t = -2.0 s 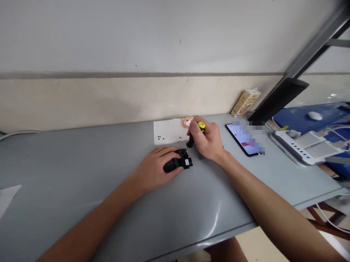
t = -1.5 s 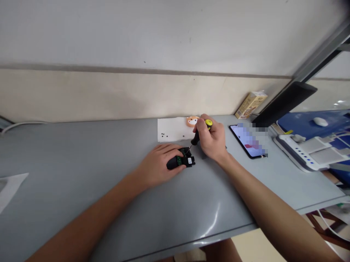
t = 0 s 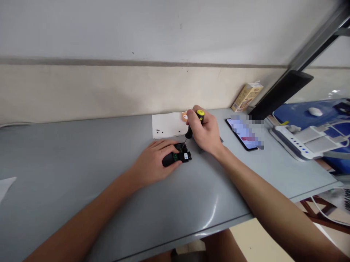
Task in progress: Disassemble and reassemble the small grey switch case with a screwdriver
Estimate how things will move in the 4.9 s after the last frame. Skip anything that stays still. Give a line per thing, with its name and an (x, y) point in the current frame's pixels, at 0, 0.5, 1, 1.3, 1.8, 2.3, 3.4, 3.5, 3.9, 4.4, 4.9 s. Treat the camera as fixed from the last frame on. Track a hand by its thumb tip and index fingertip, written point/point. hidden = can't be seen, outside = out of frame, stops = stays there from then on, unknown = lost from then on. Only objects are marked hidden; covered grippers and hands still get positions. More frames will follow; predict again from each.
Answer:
black and yellow screwdriver: (193, 126) (194, 121) (196, 123) (192, 124) (190, 123) (191, 121) (196, 119) (194, 121) (197, 120) (202, 116) (202, 116)
switch case base with green circuit board: (177, 155) (176, 153) (177, 152) (178, 153) (177, 155) (177, 154) (172, 156) (172, 156) (172, 153) (170, 146) (175, 139)
right hand: (189, 109)/(193, 126) (196, 100)/(188, 110) (196, 100)/(196, 113) (198, 99)/(195, 112) (199, 96)/(192, 108) (201, 93)/(192, 106) (206, 93)/(195, 107) (204, 94)/(195, 106) (202, 94)/(194, 114) (199, 99)/(198, 117) (192, 106)/(199, 117)

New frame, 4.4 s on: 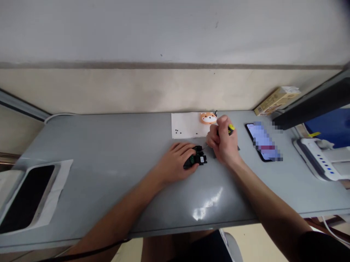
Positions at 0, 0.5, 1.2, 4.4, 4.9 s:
black and yellow screwdriver: (227, 132) (226, 130) (227, 129) (231, 144) (225, 142)
switch case base with green circuit board: (194, 158) (199, 151) (200, 158) (207, 169) (202, 165)
left hand: (196, 163)/(198, 156) (195, 162)/(198, 155) (195, 161)/(197, 155) (125, 166)/(127, 150) (193, 162)/(198, 154)
right hand: (228, 117)/(221, 129) (218, 120)/(222, 129) (221, 119)/(223, 128) (231, 140)/(220, 144) (232, 134)/(226, 138)

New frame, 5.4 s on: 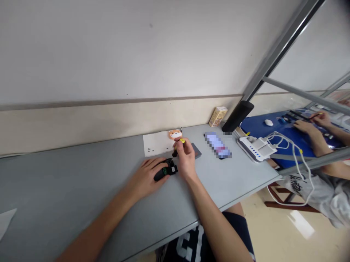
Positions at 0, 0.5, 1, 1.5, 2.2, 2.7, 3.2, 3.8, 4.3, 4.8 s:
black and yellow screwdriver: (178, 148) (183, 152) (186, 152) (185, 147) (183, 149) (180, 154) (181, 153) (178, 154) (177, 154) (155, 145)
switch case base with green circuit board: (166, 170) (164, 172) (165, 169) (165, 167) (160, 166) (157, 166) (157, 165) (158, 165) (156, 165) (152, 167)
left hand: (166, 173)/(170, 165) (167, 173)/(169, 166) (167, 173)/(169, 166) (165, 172)/(167, 166) (151, 161)/(155, 159) (151, 160)/(155, 158) (156, 163)/(158, 164) (148, 161)/(153, 161) (152, 162)/(155, 165) (152, 164)/(156, 167)
right hand: (180, 139)/(177, 140) (192, 145)/(183, 140) (193, 143)/(187, 148) (190, 143)/(186, 145) (191, 144)/(186, 147) (190, 144)/(184, 151) (190, 143)/(183, 151) (184, 145)/(180, 152) (182, 146)/(179, 152) (152, 136)/(154, 143)

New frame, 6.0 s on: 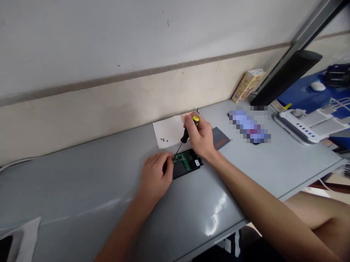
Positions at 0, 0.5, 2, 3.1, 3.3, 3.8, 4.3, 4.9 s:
black and yellow screwdriver: (186, 133) (186, 134) (190, 133) (188, 132) (183, 131) (188, 129) (186, 130) (222, 141)
grey switch case cover: (218, 138) (218, 138) (218, 138) (218, 138) (218, 138) (218, 138) (218, 138) (214, 145)
left hand: (170, 159)/(174, 159) (170, 159)/(174, 158) (170, 159)/(174, 159) (169, 159)/(174, 158) (169, 159)/(173, 159) (169, 158)/(172, 160) (168, 159)/(173, 160) (176, 184)/(180, 163)
right hand: (188, 116)/(188, 129) (181, 122)/(186, 132) (187, 111)/(188, 122) (185, 114)/(185, 124) (190, 111)/(178, 122) (195, 107)/(180, 117) (175, 123)/(181, 124) (219, 157)/(206, 137)

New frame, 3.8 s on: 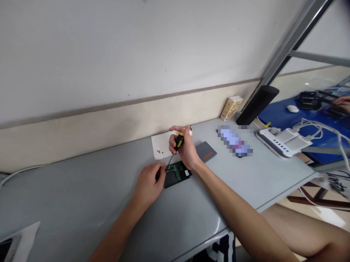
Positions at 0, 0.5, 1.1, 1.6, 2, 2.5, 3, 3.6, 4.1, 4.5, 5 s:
black and yellow screwdriver: (178, 143) (177, 144) (209, 153) (193, 169) (191, 149) (186, 142) (185, 141) (187, 141) (183, 144) (186, 141) (193, 142)
switch case base with green circuit board: (177, 173) (176, 174) (175, 176) (173, 177) (183, 175) (184, 174) (185, 174) (184, 172) (181, 169) (179, 167) (179, 166)
grey switch case cover: (205, 152) (205, 152) (202, 157) (184, 171) (182, 170) (184, 170) (184, 170) (184, 168) (181, 165) (179, 163) (178, 161)
left hand: (163, 168)/(166, 170) (162, 169)/(167, 170) (167, 192)/(172, 172) (172, 190)/(172, 168) (174, 186)/(171, 159) (175, 187)/(172, 162) (176, 184)/(175, 169) (175, 181)/(172, 168) (170, 172)/(169, 164) (166, 168)/(167, 165) (170, 171)/(166, 163)
right hand: (183, 126)/(173, 133) (168, 138)/(174, 139) (207, 168)/(196, 150) (189, 184)/(179, 164) (182, 151)/(177, 146) (198, 131)/(187, 132) (193, 131)/(185, 138) (196, 130)/(188, 138) (190, 134)/(184, 141) (195, 131)/(187, 138) (200, 129)/(194, 137)

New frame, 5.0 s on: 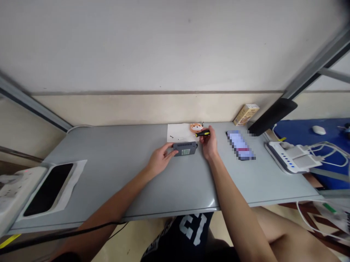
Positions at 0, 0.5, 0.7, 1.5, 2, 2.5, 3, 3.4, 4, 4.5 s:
black and yellow screwdriver: (201, 134) (198, 137) (198, 137) (194, 133) (210, 134) (210, 137) (211, 137) (211, 137) (210, 137) (213, 138)
left hand: (177, 151)/(175, 146) (176, 151)/(176, 145) (176, 151)/(176, 149) (170, 148)/(171, 147) (181, 147)/(185, 144) (183, 147)/(185, 146) (184, 146)/(187, 143) stops
right hand: (209, 124)/(203, 130) (205, 125)/(199, 133) (205, 125)/(199, 133) (204, 125)/(195, 130) (219, 127)/(214, 132) (218, 130)/(215, 134) (218, 130)/(214, 134) (217, 130)/(213, 135) (217, 130)/(214, 135) (220, 131)/(215, 134)

